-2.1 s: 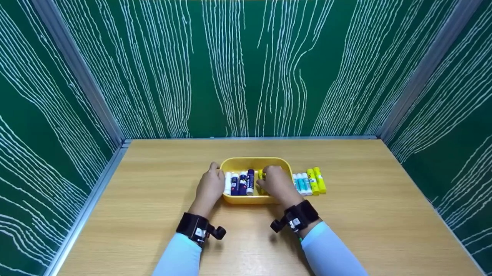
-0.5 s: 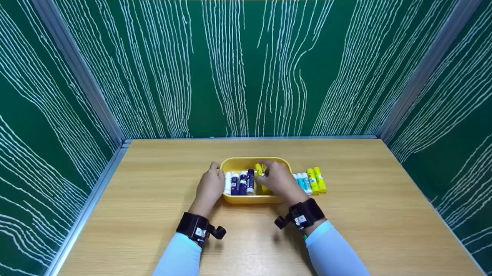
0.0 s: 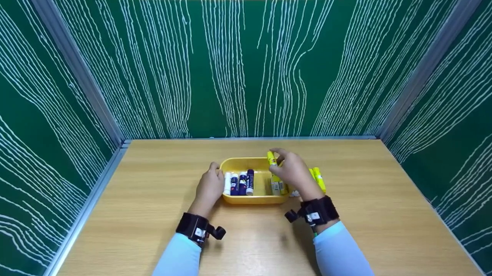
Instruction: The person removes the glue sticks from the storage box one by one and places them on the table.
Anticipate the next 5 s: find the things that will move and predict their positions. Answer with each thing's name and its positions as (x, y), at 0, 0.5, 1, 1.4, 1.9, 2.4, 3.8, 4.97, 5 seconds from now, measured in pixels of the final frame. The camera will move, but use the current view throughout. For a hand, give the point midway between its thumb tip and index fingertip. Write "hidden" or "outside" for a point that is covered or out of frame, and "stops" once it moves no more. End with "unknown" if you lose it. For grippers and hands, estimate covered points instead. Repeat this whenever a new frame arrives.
yellow glue stick: (273, 164) (290, 157) (305, 155) (313, 155) (322, 157) (326, 167) (325, 179) hidden hidden
right hand: (281, 157) (298, 150) (312, 146) (321, 147) (331, 151) (335, 161) (334, 172) (313, 155) (312, 155)

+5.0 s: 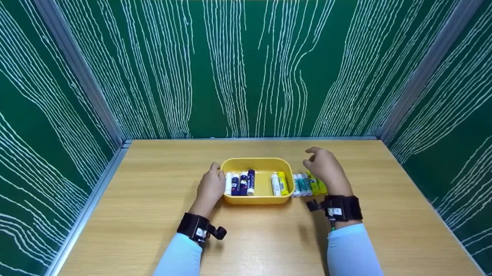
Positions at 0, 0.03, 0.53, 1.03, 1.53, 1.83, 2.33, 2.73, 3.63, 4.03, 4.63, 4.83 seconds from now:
white glue stick: (276, 185) (276, 185) (276, 185) (276, 185) (269, 182) (266, 181) (264, 181) (264, 181) (264, 181) (264, 181) (264, 178) (267, 177)
right hand: (314, 155) (313, 155) (288, 163) (282, 173) (278, 179) (274, 180) (273, 180) (272, 180) (271, 180) (270, 181) (270, 173) (273, 169)

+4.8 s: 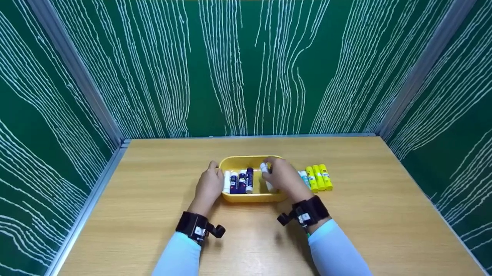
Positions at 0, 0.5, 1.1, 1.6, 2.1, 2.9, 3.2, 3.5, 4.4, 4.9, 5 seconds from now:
white glue stick: (266, 175) (285, 163) (313, 158) (324, 166) (334, 171) stops
right hand: (272, 167) (292, 154) (320, 151) (333, 159) (343, 166) (343, 170) stops

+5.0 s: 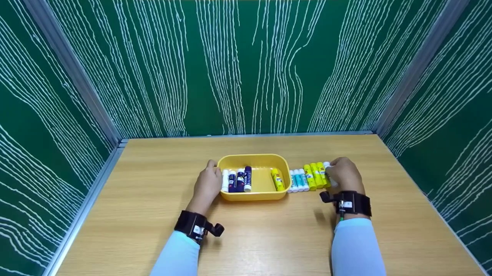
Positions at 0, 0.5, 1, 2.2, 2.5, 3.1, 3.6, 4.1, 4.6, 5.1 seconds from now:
left hand: (228, 164) (228, 164) (227, 164) (228, 164) (228, 164) (248, 156) (281, 164) (289, 170) stops
right hand: (339, 168) (340, 166) (336, 152) (294, 160) stops

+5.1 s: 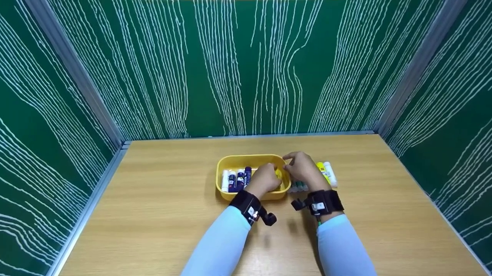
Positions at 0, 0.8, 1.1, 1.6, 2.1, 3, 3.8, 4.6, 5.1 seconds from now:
yellow glue stick: (278, 175) (262, 167) (246, 161) (222, 159) (211, 164) (213, 180) (214, 183) stops
left hand: (288, 173) (272, 157) (254, 151) (230, 150) (219, 155) (224, 171) (225, 172) (222, 163) (242, 159)

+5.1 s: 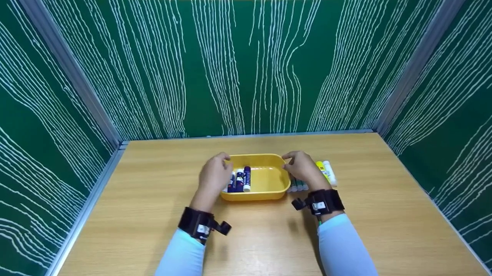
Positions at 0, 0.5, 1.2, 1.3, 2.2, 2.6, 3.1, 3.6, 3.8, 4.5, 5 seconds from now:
dark purple glue stick: (247, 179) hidden hidden hidden hidden hidden hidden (256, 165) (253, 163) (220, 154) (209, 159)
left hand: (241, 159) (263, 170) (265, 174) (264, 174) (260, 171) (260, 172) (263, 175) (268, 165) (265, 159) (231, 148) (220, 152)

